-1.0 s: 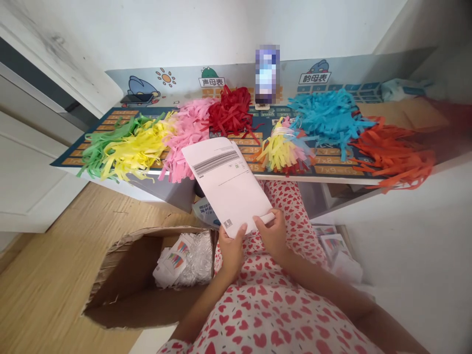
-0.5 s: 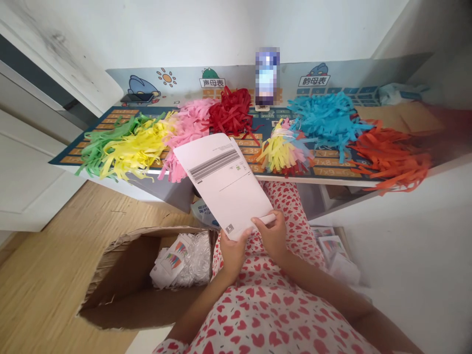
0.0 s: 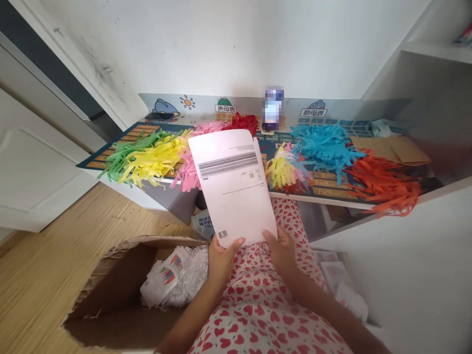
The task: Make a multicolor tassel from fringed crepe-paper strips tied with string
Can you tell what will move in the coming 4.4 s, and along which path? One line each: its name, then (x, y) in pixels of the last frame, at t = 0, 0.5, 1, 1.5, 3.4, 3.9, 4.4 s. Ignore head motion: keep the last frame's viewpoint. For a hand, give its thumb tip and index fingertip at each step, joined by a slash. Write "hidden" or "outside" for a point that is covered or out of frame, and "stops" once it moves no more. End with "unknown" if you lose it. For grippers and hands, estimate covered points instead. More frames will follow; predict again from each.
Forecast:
white printed paper sheets: (232, 187) (300, 174) (361, 214) (313, 241) hidden hidden (298, 259)
brown paper envelope: (389, 149) (389, 149) (389, 149) (389, 149) hidden hidden (418, 135)
left hand: (243, 238)/(233, 230) (251, 219)/(248, 214) (284, 216)/(284, 226) (300, 224)/(280, 230) unknown
right hand: (264, 230)/(262, 231) (278, 230)/(269, 238) (283, 236)/(273, 242) (325, 214)/(316, 215) (348, 101)/(349, 104) unknown

